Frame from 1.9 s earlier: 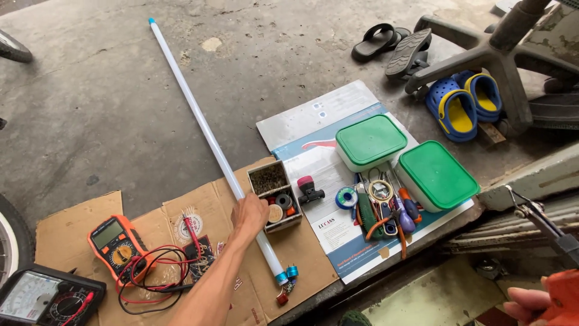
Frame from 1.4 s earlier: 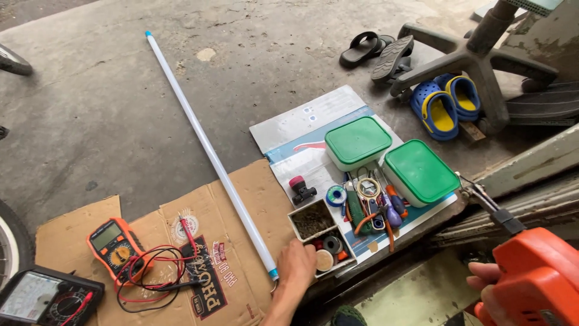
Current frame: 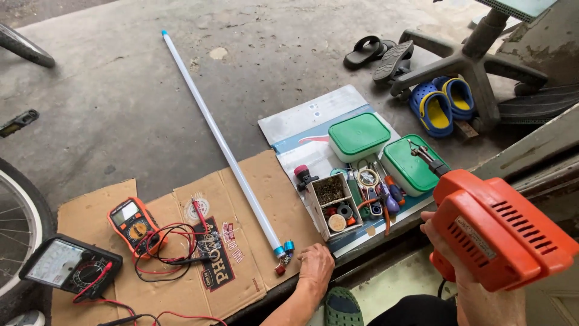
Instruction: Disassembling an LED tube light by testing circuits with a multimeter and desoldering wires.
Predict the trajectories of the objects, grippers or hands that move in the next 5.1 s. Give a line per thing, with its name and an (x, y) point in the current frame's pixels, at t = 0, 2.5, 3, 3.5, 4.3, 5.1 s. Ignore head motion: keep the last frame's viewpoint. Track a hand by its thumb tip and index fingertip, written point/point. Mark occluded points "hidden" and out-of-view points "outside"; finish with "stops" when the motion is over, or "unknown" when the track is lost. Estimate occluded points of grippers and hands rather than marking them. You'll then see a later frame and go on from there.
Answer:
orange soldering gun: (493, 226) hidden hidden (517, 240) (499, 224) (382, 206)
left hand: (318, 261)/(315, 252) (274, 136)/(265, 146) (276, 141)/(270, 142) (278, 150)/(275, 152) (281, 167)/(268, 164) (187, 310)/(182, 273)

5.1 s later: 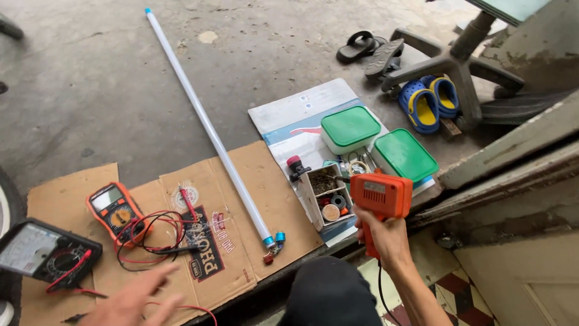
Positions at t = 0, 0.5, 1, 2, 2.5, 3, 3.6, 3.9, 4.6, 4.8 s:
orange soldering gun: (380, 196) (354, 189) (353, 190) (337, 259) (329, 266) stops
left hand: (179, 299)/(173, 262) (186, 280)/(183, 255) (183, 282)/(181, 259) (273, 269)/(265, 254) (276, 265)/(268, 257) (276, 264)/(271, 256) (275, 265)/(273, 257) (276, 265)/(274, 257) (275, 265)/(273, 255) (276, 266)/(271, 252)
right hand: (356, 208)/(357, 211) (335, 202)/(337, 213) (334, 203)/(336, 214) (322, 267)/(329, 257) (308, 282)/(314, 263) (308, 285)/(315, 266) (307, 288)/(314, 269) (310, 288)/(316, 268) stops

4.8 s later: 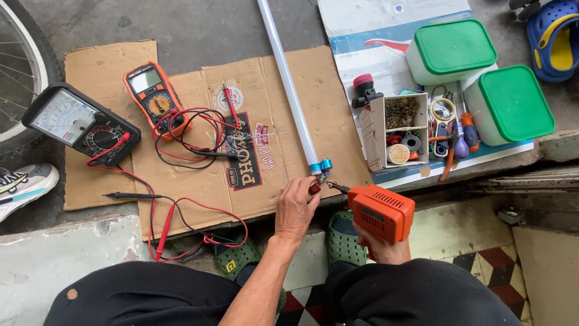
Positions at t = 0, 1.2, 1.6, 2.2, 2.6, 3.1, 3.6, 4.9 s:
right hand: (352, 225)/(363, 206) (357, 226)/(369, 205) (354, 228)/(368, 206) (353, 227)/(367, 205) (352, 226)/(366, 203) (353, 226)/(368, 202) (352, 224)/(368, 201) (355, 223)/(374, 198)

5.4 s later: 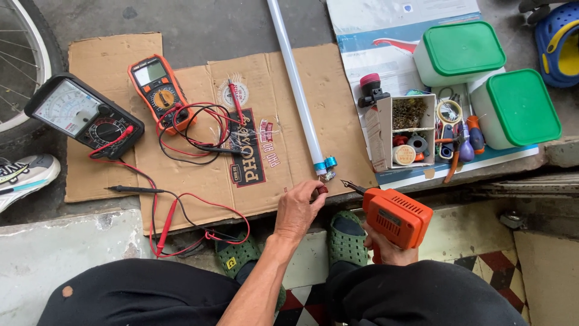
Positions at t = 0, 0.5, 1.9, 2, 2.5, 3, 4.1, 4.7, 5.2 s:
orange soldering gun: (396, 216) (393, 216) (375, 209) (376, 210) (375, 210) (375, 210) (383, 210) (448, 244) (459, 266)
left hand: (324, 194)/(322, 188) (314, 191)/(310, 177) (317, 192)/(305, 173) (317, 193)/(305, 173) (317, 193)/(309, 174) (318, 193)/(309, 174) (319, 196)/(309, 180) (323, 197)/(315, 185) (329, 199)/(324, 190)
right hand: (366, 226)/(380, 206) (360, 230)/(381, 205) (357, 228)/(365, 206) (363, 237)/(371, 216) (380, 252)/(386, 233) (382, 253)/(386, 237) (357, 224)/(361, 212) (419, 285)/(414, 278) (435, 262)/(422, 258)

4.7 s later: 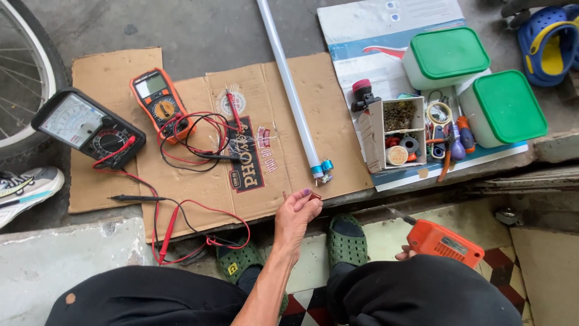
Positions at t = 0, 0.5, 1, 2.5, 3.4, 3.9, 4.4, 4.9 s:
orange soldering gun: (443, 245) (455, 267) (452, 250) hidden hidden hidden hidden hidden
small red-brown capacitor: (315, 197) (323, 203) (328, 197) hidden (42, 52) outside outside outside
black multimeter probe: (223, 158) (223, 158) (223, 158) (223, 158) (223, 158) (223, 158) (207, 167) (240, 110)
left hand: (318, 202)/(310, 191) (324, 205)/(319, 196) (329, 202)/(321, 189) (278, 185)/(276, 178) (38, 74)/(34, 43) outside outside outside
right hand: (417, 287)/(412, 280) (432, 263)/(419, 260) (433, 249)/(422, 249) (460, 227)/(459, 217) (215, 212)/(215, 219) (234, 163)/(229, 158) (217, 171)/(217, 171) (247, 79)/(244, 91)

